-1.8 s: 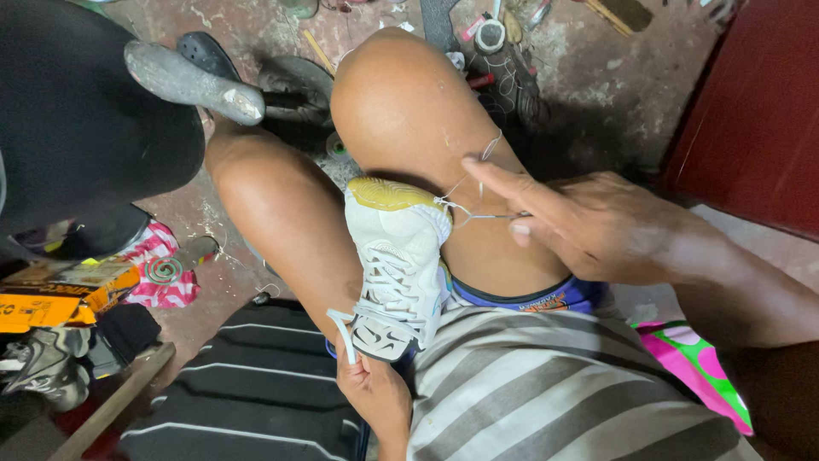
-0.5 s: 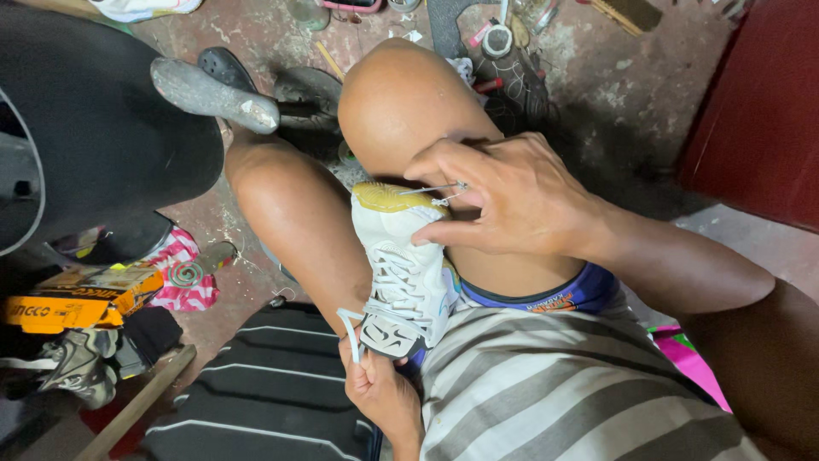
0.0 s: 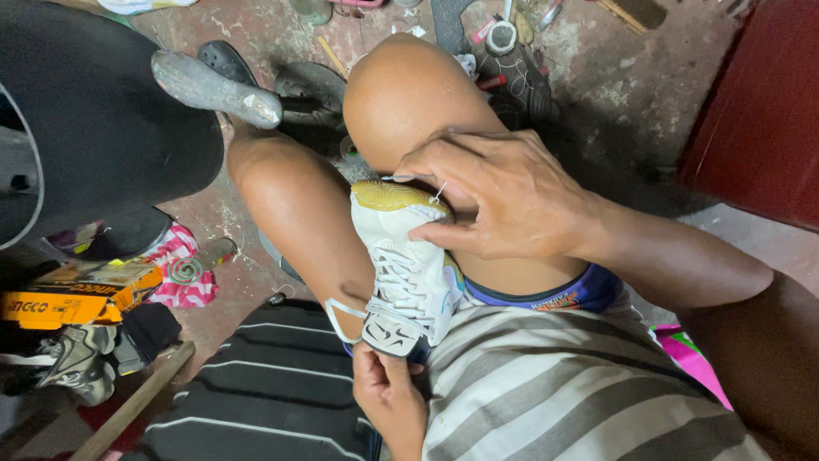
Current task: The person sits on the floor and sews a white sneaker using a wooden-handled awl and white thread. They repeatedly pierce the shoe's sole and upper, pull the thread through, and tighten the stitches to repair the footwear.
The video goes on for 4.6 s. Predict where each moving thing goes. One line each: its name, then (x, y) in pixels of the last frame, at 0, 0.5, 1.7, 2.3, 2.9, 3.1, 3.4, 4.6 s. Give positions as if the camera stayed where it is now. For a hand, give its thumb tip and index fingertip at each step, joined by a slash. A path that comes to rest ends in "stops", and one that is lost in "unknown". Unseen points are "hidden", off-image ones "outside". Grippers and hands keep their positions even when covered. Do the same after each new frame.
white sneaker with gum sole: (402, 266) (407, 263) (409, 258) (416, 262) (408, 253) (403, 264) (402, 271) (432, 250)
wooden-handled awl: (429, 179) (442, 178) hidden (501, 158) (531, 220) (513, 246) (504, 254) hidden
white thread: (439, 193) (443, 191) (425, 204) (451, 194) (465, 185) stops
left hand: (391, 343)/(394, 339) (382, 364)/(394, 388) (419, 244)/(346, 198) (272, 351)/(272, 353) (452, 234)/(345, 176) (446, 261)/(347, 188) (450, 266)/(351, 192) (467, 239)/(401, 181)
right hand: (418, 237)/(406, 169) (425, 231)/(416, 172) (394, 154)/(419, 165) (487, 121)/(488, 147) (493, 220)/(470, 199) (472, 251)/(441, 237) (470, 262)/(437, 245) (504, 230)/(473, 216)

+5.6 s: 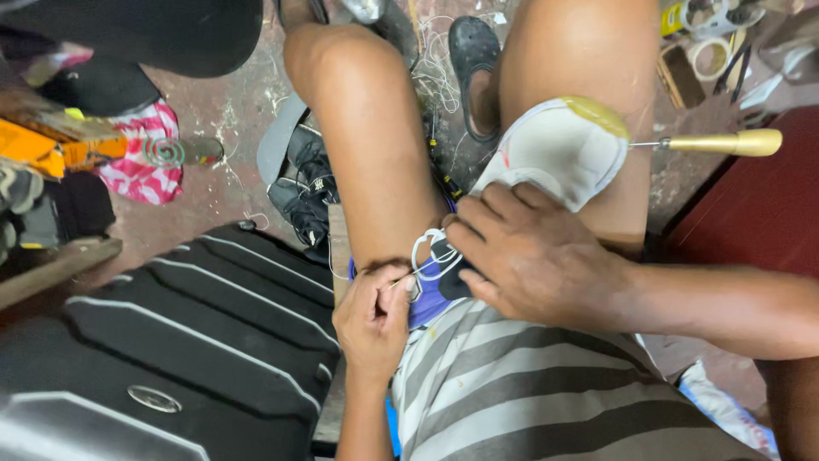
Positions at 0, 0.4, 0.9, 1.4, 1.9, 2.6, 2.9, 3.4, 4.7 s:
white sneaker with gum sole: (537, 179) (544, 178) (534, 175) (492, 161) (471, 143) (491, 109) (533, 92) (560, 84) (474, 151)
white thread: (422, 266) (477, 295) (475, 270) (475, 270) (475, 270) (442, 198) (463, 214) (434, 230) hidden
left hand: (412, 280)/(401, 267) (455, 330)/(452, 318) (424, 269)/(420, 262) (454, 151)/(445, 141) (397, 236)/(353, 160) (423, 193)/(407, 176) (452, 202)/(445, 204) (418, 212)/(415, 214) (447, 184)/(447, 176)
right hand: (466, 285)/(456, 236) (496, 254)/(492, 233) (499, 235)/(489, 210) (485, 259)/(476, 208) (483, 159)/(491, 141) (480, 160)/(483, 132) (475, 146)/(488, 125) (478, 156)/(489, 135) (461, 221)/(462, 202)

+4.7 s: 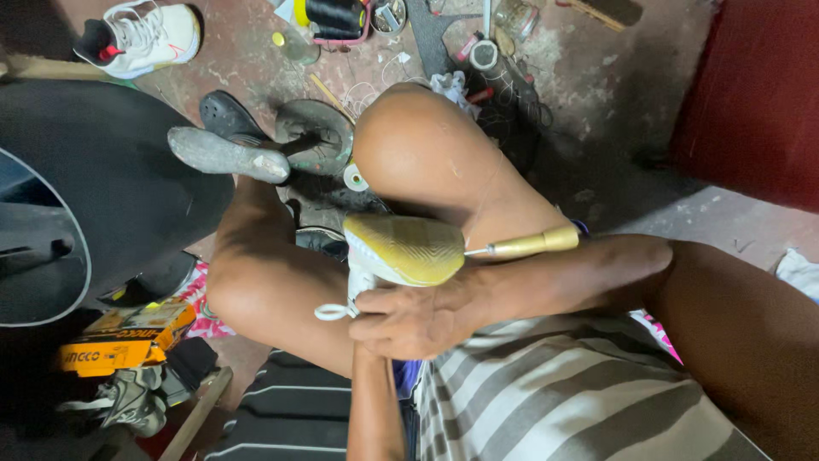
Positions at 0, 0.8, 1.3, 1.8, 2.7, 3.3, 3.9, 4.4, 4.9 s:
white sneaker with gum sole: (397, 256) (404, 248) (410, 219) (404, 224) (403, 218) (420, 265) (414, 283) (399, 285) (438, 293)
wooden-handled awl: (527, 243) (530, 223) (502, 228) (476, 221) (456, 209) (483, 186) (509, 165) (529, 162) (521, 168)
white thread: hidden (531, 147) (389, 347) (385, 340) (379, 342) (415, 287) (469, 208) (460, 221) (466, 217)
left hand: (404, 269)/(402, 258) (399, 278)/(402, 264) (386, 249)/(389, 233) (389, 252)/(391, 235) (382, 243)/(384, 224) (409, 299)/(413, 275) (401, 322)/(411, 304) (310, 384)/(299, 360) (441, 239)/(437, 226)
right hand: (400, 346)/(393, 331) (511, 229)/(505, 200) (529, 223)/(519, 219) (483, 222)/(492, 217) (473, 212)/(479, 205) (470, 236)/(465, 207) (475, 222)/(531, 153) (495, 228)/(564, 159) (492, 244)/(541, 171)

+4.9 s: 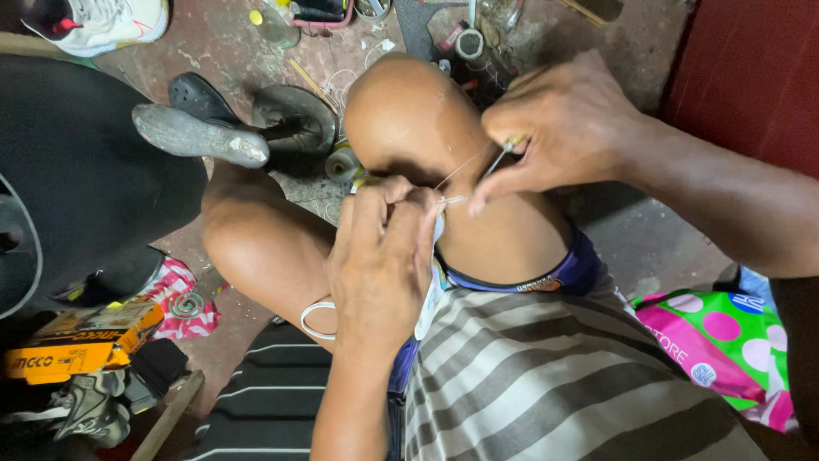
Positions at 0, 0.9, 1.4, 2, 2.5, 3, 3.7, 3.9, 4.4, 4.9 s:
white sneaker with gum sole: (429, 269) (383, 221) (410, 236) (435, 238) (406, 249) (421, 217) (428, 220) (426, 215) (426, 223) (421, 212)
wooden-handled awl: (514, 142) (555, 204) (534, 215) (514, 225) (498, 182) (477, 127) (483, 127) (483, 119) (479, 129) (485, 134)
white thread: (454, 199) (474, 239) (494, 152) (467, 230) (467, 195) (490, 134) (506, 96) (507, 86) (474, 138) (471, 142)
left hand: (435, 210)/(431, 196) (490, 244)/(457, 152) (493, 252)/(417, 138) (488, 233)/(409, 123) (314, 343)/(275, 307) (396, 349)/(364, 333) (404, 390)/(407, 399) (400, 371)/(404, 364) (387, 334)/(378, 327) (419, 361)/(423, 349)
right hand: (483, 220)/(534, 145) (504, 235)/(498, 224) (602, 40)/(610, 25) (507, 233)/(480, 193) (437, 237)/(408, 169) (434, 175)/(431, 125) (434, 166)/(432, 120) (434, 167)/(430, 122) (431, 171)/(432, 128) (434, 179)/(435, 132)

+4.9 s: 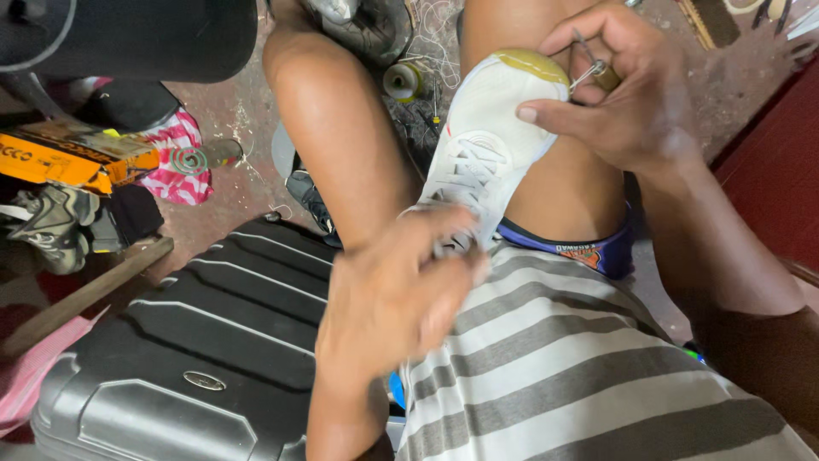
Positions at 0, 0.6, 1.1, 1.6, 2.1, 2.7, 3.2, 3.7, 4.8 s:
white sneaker with gum sole: (489, 147) (469, 167) (461, 182) (449, 196) (462, 182) (460, 189) (460, 197) (485, 162) (493, 166)
wooden-handled awl: (601, 73) (583, 93) (570, 102) (592, 126) (577, 98) (550, 86) (550, 106) (564, 96) (613, 173)
white thread: (582, 78) (564, 96) (539, 117) (517, 136) (515, 128) (505, 123) (469, 118) (419, 110) (581, 111)
left hand: (464, 269)/(475, 256) (441, 260)/(435, 247) (412, 253)/(408, 271) (420, 253)/(425, 246) (422, 255)/(425, 253) (419, 263)/(421, 238) (419, 265)/(428, 276) (488, 178)/(415, 89) (537, 184)/(484, 84)
right hand: (526, 108)/(550, 57) (511, 127)/(536, 70) (496, 134)/(520, 84) (555, 180)/(561, 52) (515, 171)/(527, 56) (489, 147)/(495, 69) (496, 136)/(499, 85) (506, 151)/(509, 76) (571, 182)/(545, 156)

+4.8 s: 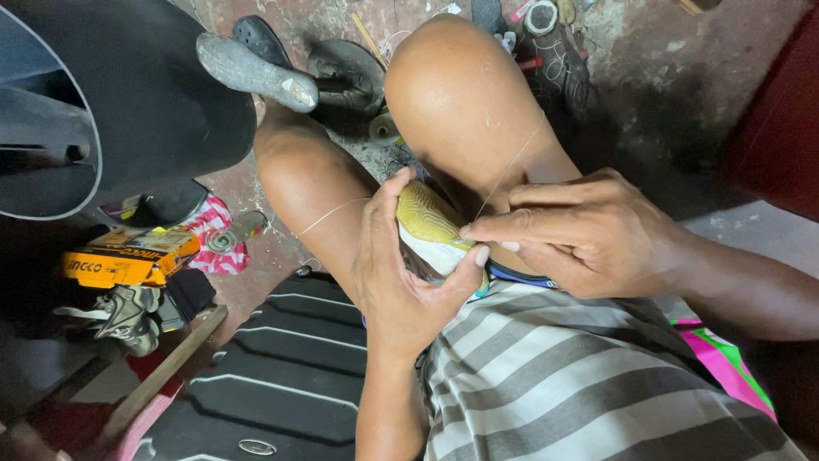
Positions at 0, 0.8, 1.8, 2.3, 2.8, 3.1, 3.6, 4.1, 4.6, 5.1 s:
white sneaker with gum sole: (435, 237) (461, 233) (437, 243) (449, 211) (448, 210) (453, 208) (459, 216) (464, 195) (449, 227) (450, 235)
wooden-handled awl: (537, 243) hidden (520, 202) (576, 231) stops
white thread: (505, 173) (505, 173) (350, 226) (347, 280) (366, 326) (410, 299) (361, 352) (358, 320) (378, 308) (375, 316)
left hand: (481, 247)/(402, 172) (487, 225)/(430, 155) (339, 255)/(321, 211) (380, 311)/(366, 287) (338, 332)/(316, 315) (408, 316)/(389, 304) (329, 371)/(344, 355) (425, 294)/(427, 297) (448, 278)/(443, 269) (466, 265)/(457, 240)
right hand: (513, 241)/(477, 226) (588, 243)/(515, 193) (538, 229)/(521, 182) (410, 309)/(389, 276) (422, 245)/(424, 233) (423, 244)/(429, 236) (423, 259)/(435, 250) (407, 307)/(413, 295) (435, 322)/(424, 302) (445, 334)/(435, 317)

